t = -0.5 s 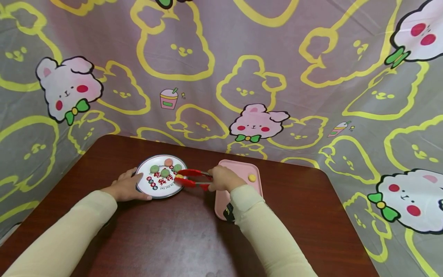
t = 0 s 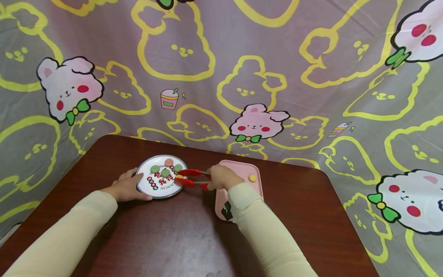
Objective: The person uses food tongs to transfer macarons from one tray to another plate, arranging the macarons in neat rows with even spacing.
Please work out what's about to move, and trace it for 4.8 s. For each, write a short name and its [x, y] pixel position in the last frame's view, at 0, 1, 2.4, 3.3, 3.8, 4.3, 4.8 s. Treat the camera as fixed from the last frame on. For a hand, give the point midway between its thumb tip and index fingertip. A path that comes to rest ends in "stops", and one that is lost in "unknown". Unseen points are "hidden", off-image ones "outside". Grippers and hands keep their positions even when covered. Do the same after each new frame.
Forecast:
red-tipped metal food tongs: [195, 178] [195, 177] [202, 174] [211, 176] [218, 178] [227, 181] [234, 184]
right hand: [209, 186] [208, 184] [216, 181] [226, 184] [233, 187] [242, 192] [249, 194]

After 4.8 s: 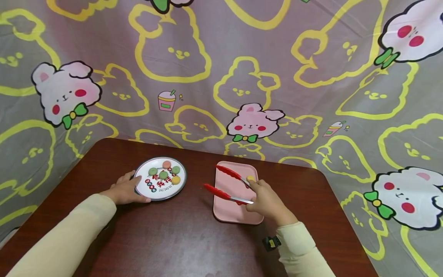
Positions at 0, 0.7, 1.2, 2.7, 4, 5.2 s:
red-tipped metal food tongs: [232, 185] [240, 190] [248, 194] [267, 204] [273, 206] [270, 203]
right hand: [247, 194] [257, 198] [263, 203] [283, 212] [289, 213] [285, 211]

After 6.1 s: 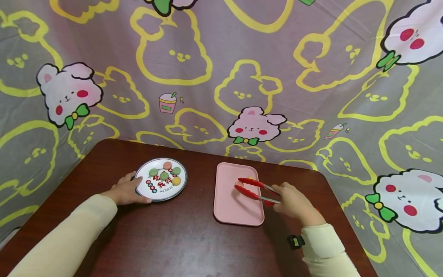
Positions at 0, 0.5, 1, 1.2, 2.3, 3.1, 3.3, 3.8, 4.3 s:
red-tipped metal food tongs: [259, 191] [250, 185] [243, 181] [240, 180] [221, 177] [208, 176] [205, 176] [200, 177] [192, 178]
pink macaron: [239, 184] [231, 178] [223, 175] [220, 175] [201, 171] [188, 171] [185, 171] [180, 173] [173, 173]
right hand: [274, 200] [265, 192] [258, 188] [254, 189] [236, 186] [223, 188] [220, 189] [214, 186] [208, 186]

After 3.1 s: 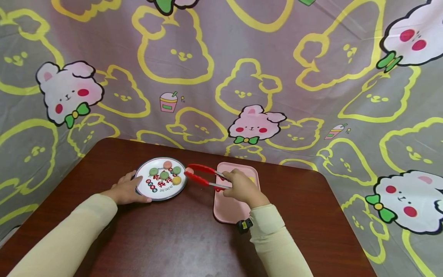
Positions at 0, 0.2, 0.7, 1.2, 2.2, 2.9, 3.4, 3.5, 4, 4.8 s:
red-tipped metal food tongs: [209, 176] [206, 176] [200, 177] [193, 178] [178, 181] [170, 183] [169, 185] stops
pink macaron: [189, 171] [186, 171] [181, 172] [173, 172] [159, 177] [152, 180] [151, 181] stops
right hand: [224, 188] [221, 188] [215, 186] [208, 186] [193, 188] [186, 190] [184, 193] [183, 193] stops

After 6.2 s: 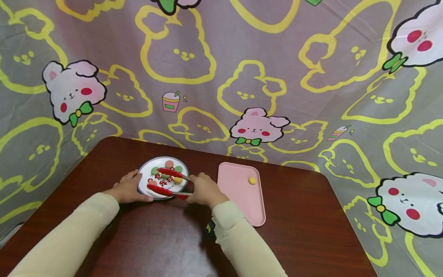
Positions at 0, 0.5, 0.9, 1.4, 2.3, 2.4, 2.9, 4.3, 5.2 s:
red-tipped metal food tongs: [173, 183] [179, 179] [186, 179] [195, 177] [212, 177] [216, 176] [228, 176] [250, 180] [257, 183]
right hand: [187, 190] [195, 187] [203, 186] [212, 185] [226, 185] [229, 186] [239, 188] [263, 189] [269, 194]

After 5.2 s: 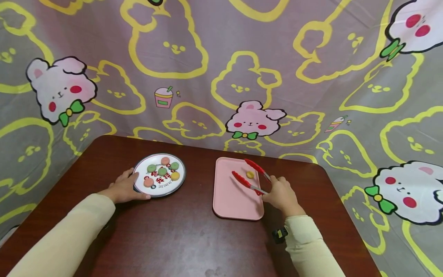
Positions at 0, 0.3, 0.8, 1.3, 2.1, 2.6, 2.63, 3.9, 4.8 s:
red-tipped metal food tongs: [255, 178] [256, 179] [257, 181] [261, 183] [262, 183] [263, 182] [263, 182] [262, 182] [254, 179]
yellow macaron: [250, 174] [250, 174] [250, 174] [250, 174] [250, 174] [251, 174] [251, 174] [248, 173] [239, 169]
right hand: [266, 189] [268, 191] [269, 193] [271, 195] [273, 196] [274, 196] [274, 196] [273, 194] [265, 190]

